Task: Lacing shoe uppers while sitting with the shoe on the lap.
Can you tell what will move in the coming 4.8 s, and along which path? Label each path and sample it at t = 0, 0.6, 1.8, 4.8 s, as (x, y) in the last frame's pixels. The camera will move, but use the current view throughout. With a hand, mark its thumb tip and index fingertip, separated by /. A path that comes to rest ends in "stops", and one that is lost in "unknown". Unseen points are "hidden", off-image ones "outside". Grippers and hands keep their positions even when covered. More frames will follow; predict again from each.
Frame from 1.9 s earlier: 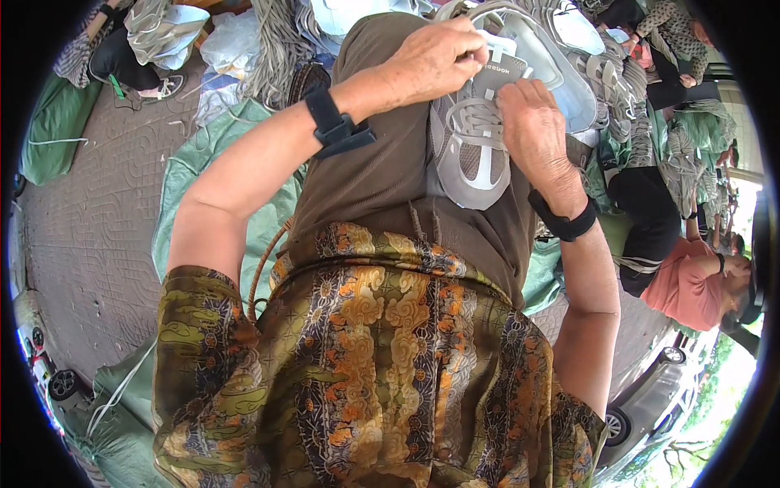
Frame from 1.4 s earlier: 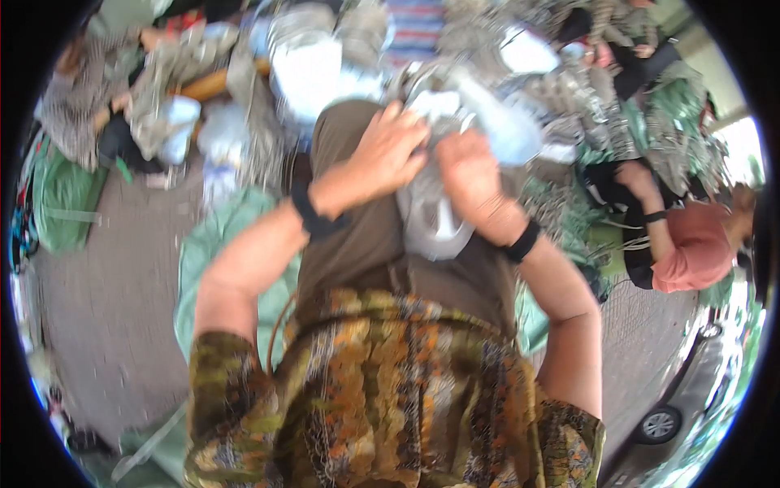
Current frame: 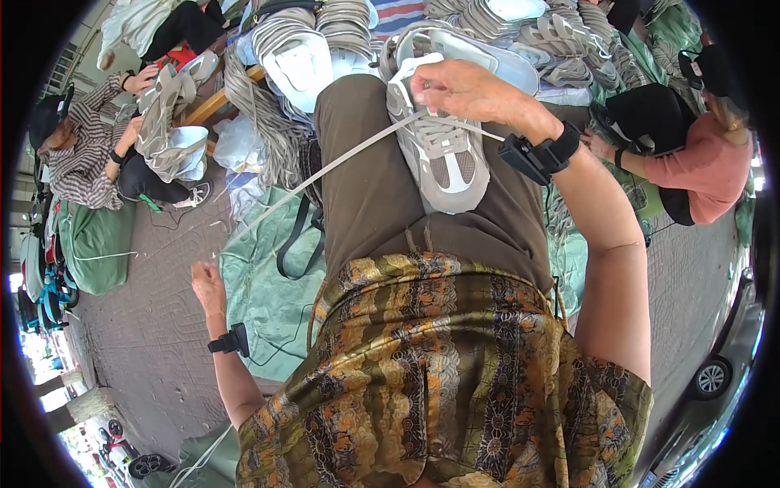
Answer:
flat grey shoelace: (412, 121) (433, 124) (476, 113) hidden
left hand: (210, 264)/(209, 269) (258, 224)/(254, 215) (318, 154)/(324, 124) unknown
right hand: (421, 96)/(425, 93) (484, 135)/(485, 126) (707, 94)/(682, 59) (573, 84)/(561, 65)

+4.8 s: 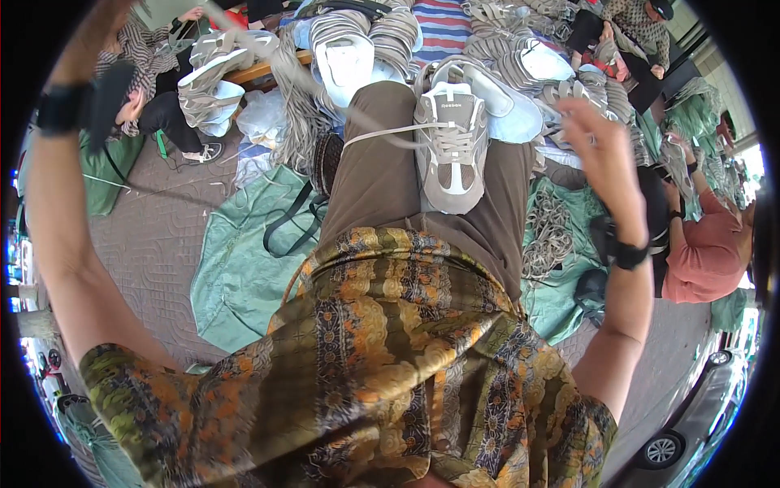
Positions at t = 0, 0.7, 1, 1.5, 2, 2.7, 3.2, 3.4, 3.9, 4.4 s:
right hand: (566, 121)/(560, 106) (488, 163)/(484, 158) (487, 163)/(483, 159) (488, 163)/(483, 157) (487, 161)/(483, 158) (486, 161)/(482, 158) (487, 161)/(483, 159) (487, 162)/(483, 157) (486, 160)/(483, 158) (478, 134)/(476, 128)

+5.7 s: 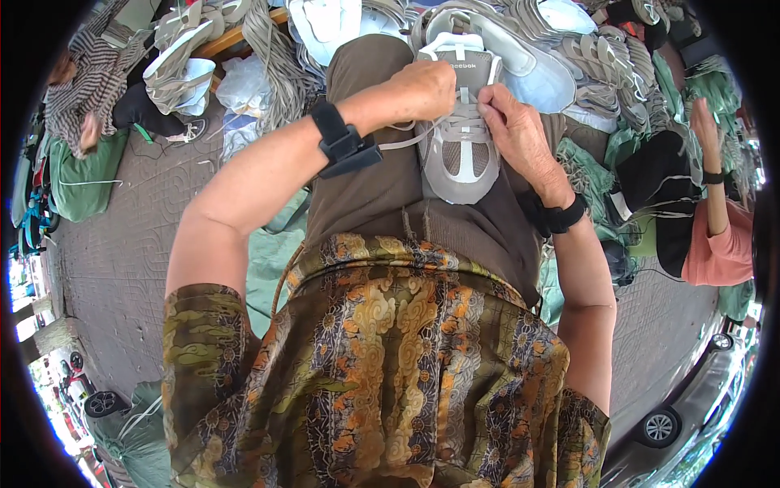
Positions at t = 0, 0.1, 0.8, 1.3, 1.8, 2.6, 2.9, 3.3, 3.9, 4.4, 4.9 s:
left hand: (450, 90)/(438, 93) (446, 107)/(430, 113) (454, 86)/(445, 86) (443, 90)/(437, 86) (446, 97)/(443, 92) (449, 87)/(442, 84) (445, 84)/(437, 82) (445, 90)/(439, 85) (442, 85)/(439, 85) (452, 87)/(453, 87) (453, 90)/(453, 89)
right hand: (487, 108)/(486, 99) (487, 108)/(485, 99) (486, 107)/(486, 98) (480, 104)/(484, 98) (482, 104)/(485, 98) (482, 104)/(483, 94) (483, 104)/(483, 96) (483, 103)/(483, 94) (482, 104)/(482, 94) (485, 92)/(479, 80) (493, 95)/(489, 85)

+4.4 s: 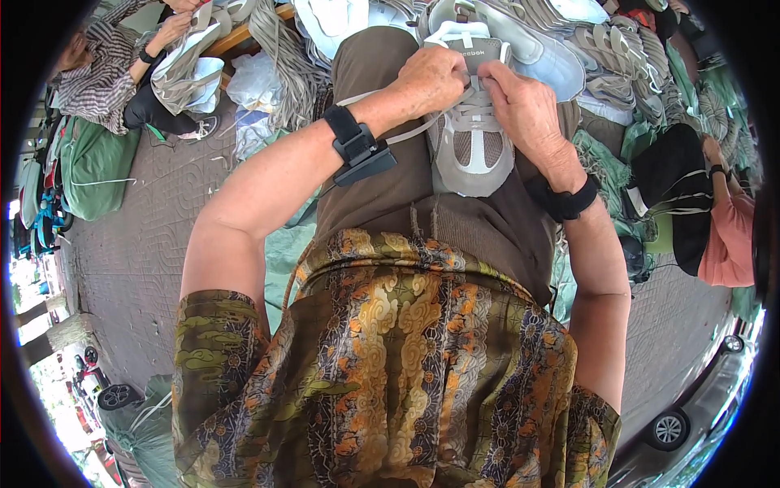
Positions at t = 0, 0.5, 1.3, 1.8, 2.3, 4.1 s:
flat grey shoelace: (467, 106) (467, 104) (455, 97) (468, 92) (487, 96) (473, 98)
left hand: (458, 79)/(459, 78) (458, 82)/(459, 80) (380, 79)/(379, 73) (359, 66)/(361, 61) (458, 85)/(453, 79) (449, 83)/(449, 80)
right hand: (491, 83)/(485, 70) (500, 85)/(495, 75) (500, 83)/(496, 75) (658, 141)/(660, 139) (726, 219)/(728, 215) (522, 81)/(515, 77)

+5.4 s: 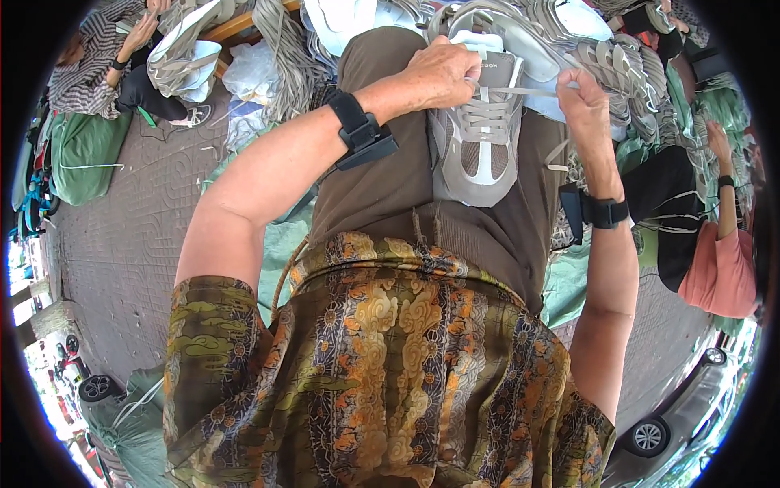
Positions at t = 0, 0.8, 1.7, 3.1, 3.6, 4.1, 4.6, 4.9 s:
left hand: (468, 84)/(467, 79) (472, 88)/(468, 81) (454, 78)/(457, 67) (202, 158)/(201, 150) (211, 160)/(211, 154) (435, 78)/(443, 73) stops
right hand: (560, 86)/(560, 80) (577, 85)/(578, 81) (542, 113)/(542, 108) (679, 255)/(679, 253) (659, 215)/(658, 203) (528, 92)/(525, 90) (527, 96)/(528, 92) (533, 97)/(528, 88)

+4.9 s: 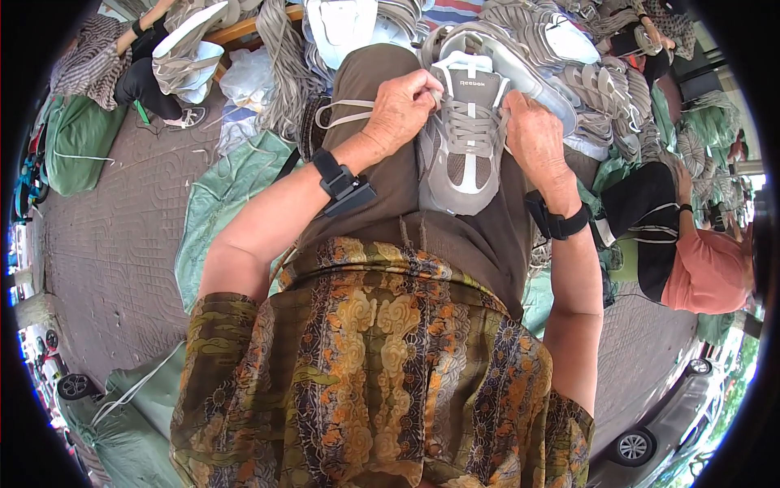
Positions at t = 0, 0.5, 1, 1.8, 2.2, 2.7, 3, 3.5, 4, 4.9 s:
grey and white shoe upper: (464, 137) (466, 136) (463, 137) (455, 139) (458, 136) (457, 140) (457, 135) (459, 138) (458, 135) (445, 145)
flat grey shoelace: (469, 124) (471, 123) (468, 125) (465, 134) (473, 127) (467, 129) (464, 126) (466, 130) (465, 128) (453, 131)
left hand: (430, 93)/(439, 89) (438, 97)/(441, 95) (442, 102)/(446, 96) (433, 106)/(451, 96) (431, 100)/(444, 99) (439, 103)/(445, 101) (445, 105)/(446, 99) (445, 107)/(449, 102) (449, 105)/(452, 102) (442, 96)/(440, 94)
right hand: (516, 115)/(512, 106) (516, 105)/(514, 103) (512, 105)/(506, 99) (499, 118)/(497, 107) (513, 100)/(501, 80) (495, 107)/(493, 104) (496, 108)/(496, 106) (497, 114)/(496, 108) (489, 108)/(490, 104) (482, 118)/(483, 103)

